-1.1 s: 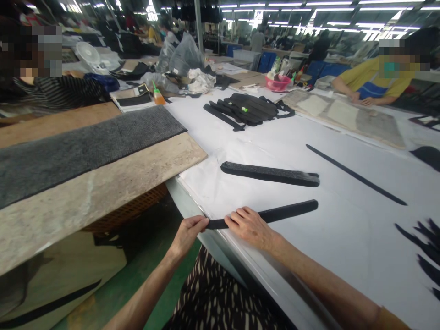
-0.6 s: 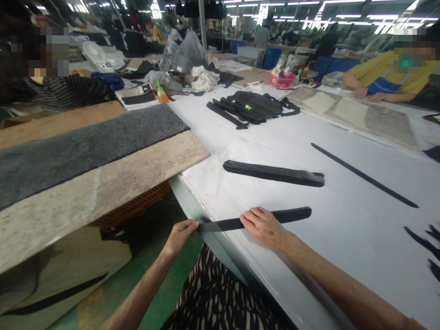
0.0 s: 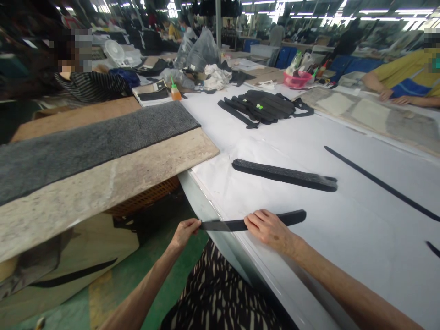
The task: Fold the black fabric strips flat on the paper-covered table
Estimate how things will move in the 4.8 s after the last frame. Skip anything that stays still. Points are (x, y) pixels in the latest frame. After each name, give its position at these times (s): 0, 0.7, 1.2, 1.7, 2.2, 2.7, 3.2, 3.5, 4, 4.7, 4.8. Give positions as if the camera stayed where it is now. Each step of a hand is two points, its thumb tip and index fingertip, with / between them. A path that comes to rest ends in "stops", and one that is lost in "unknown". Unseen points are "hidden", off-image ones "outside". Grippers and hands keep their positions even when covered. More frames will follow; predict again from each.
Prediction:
black fabric strip: (247, 224) (239, 230) (231, 232) (232, 229) (227, 231) (216, 236) (216, 235) (217, 235) (209, 239) (226, 226) (232, 225)
left hand: (203, 222)/(198, 232) (198, 228)/(194, 235) (188, 220)/(187, 226) (226, 228)/(219, 239) (217, 231)/(208, 240) (205, 236)/(197, 246) (206, 236)/(197, 246) (204, 237)/(195, 247) (196, 240)/(182, 251) (225, 223)/(213, 236) (229, 222)/(217, 234)
right hand: (252, 222)/(245, 223) (250, 225)/(247, 228) (241, 226)/(240, 230) (248, 224)/(246, 226) (256, 223)/(254, 227) (244, 228)/(245, 231) (251, 225)/(250, 230) (258, 226)/(255, 230) (263, 222)/(256, 226) (241, 223)/(251, 232) (263, 223)/(273, 231)

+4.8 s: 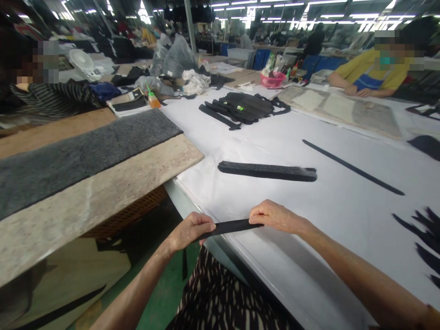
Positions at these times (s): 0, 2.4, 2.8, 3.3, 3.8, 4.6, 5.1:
black fabric strip: hidden hidden hidden (264, 175) (265, 179) (409, 194) (387, 183)
left hand: (218, 226)/(207, 240) (231, 211)/(232, 210) (228, 205)/(234, 203) (229, 208)/(234, 204) (233, 201)/(241, 193) (236, 182)/(237, 176) (238, 180)/(242, 175)
right hand: (251, 221)/(262, 228) (386, 214)/(374, 209) (247, 185)/(241, 180) (248, 178)/(244, 182) (246, 186)/(242, 189) outside (392, 185)/(388, 187)

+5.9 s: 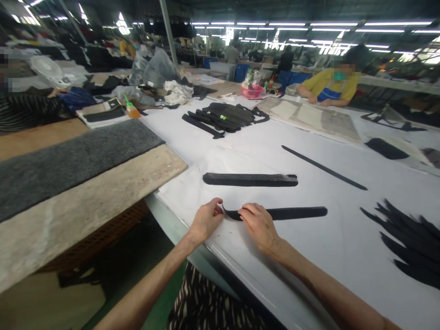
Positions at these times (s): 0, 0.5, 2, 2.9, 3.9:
black fabric strip: (275, 214) (273, 215) (264, 217) (264, 217) (251, 225)
left hand: (220, 216)/(224, 204) (221, 211)/(223, 199) (211, 229)/(215, 226) (203, 230)/(212, 224) (197, 234)/(193, 250)
right hand: (244, 214)/(238, 217) (241, 211)/(234, 210) (235, 222)/(230, 222) (234, 223)/(227, 221) (218, 237)/(213, 238)

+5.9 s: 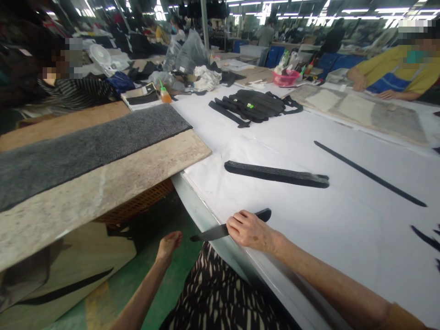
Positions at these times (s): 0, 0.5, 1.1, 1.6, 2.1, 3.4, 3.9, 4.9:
black fabric strip: (227, 229) (225, 229) (217, 234) (218, 236) (211, 238) (221, 249) (242, 255) (298, 222)
left hand: (185, 227)/(184, 233) (220, 227)/(213, 237) (207, 232)/(201, 243) (208, 234)/(203, 245) (201, 238)/(196, 249) (217, 245)/(202, 260) (229, 252)/(217, 267) unknown
right hand: (234, 225)/(235, 230) (237, 223)/(237, 228) (237, 227)/(240, 231) (247, 224)/(245, 229) (245, 227)/(246, 232) (222, 248)/(226, 248) (281, 250)/(289, 264) (320, 224)/(318, 227)

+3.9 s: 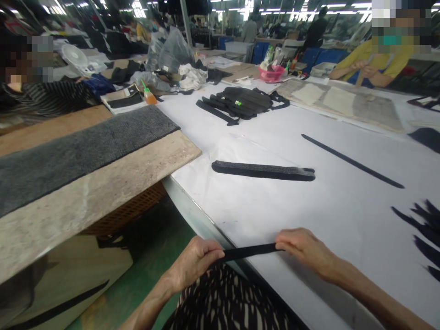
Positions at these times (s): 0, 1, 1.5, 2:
black fabric strip: (237, 253) (290, 215) outside hidden
right hand: (275, 244)/(283, 257) (310, 215)/(309, 218) outside (369, 224)/(356, 219)

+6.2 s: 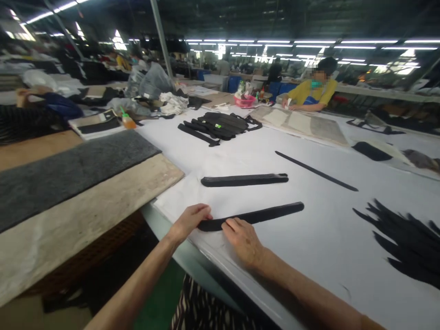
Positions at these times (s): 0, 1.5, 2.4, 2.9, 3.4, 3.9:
black fabric strip: (253, 217) (251, 219) (251, 219) (257, 220) (235, 222) (232, 223)
left hand: (211, 209)/(210, 212) (199, 236)/(204, 236) (194, 238)/(204, 231) (186, 241)/(197, 234) (182, 237)/(181, 252) (179, 248)/(180, 258)
right hand: (231, 231)/(225, 233) (222, 226)/(219, 230) (222, 229)/(219, 229) (229, 227)/(223, 228) (204, 238)/(203, 240) (216, 229)/(214, 233)

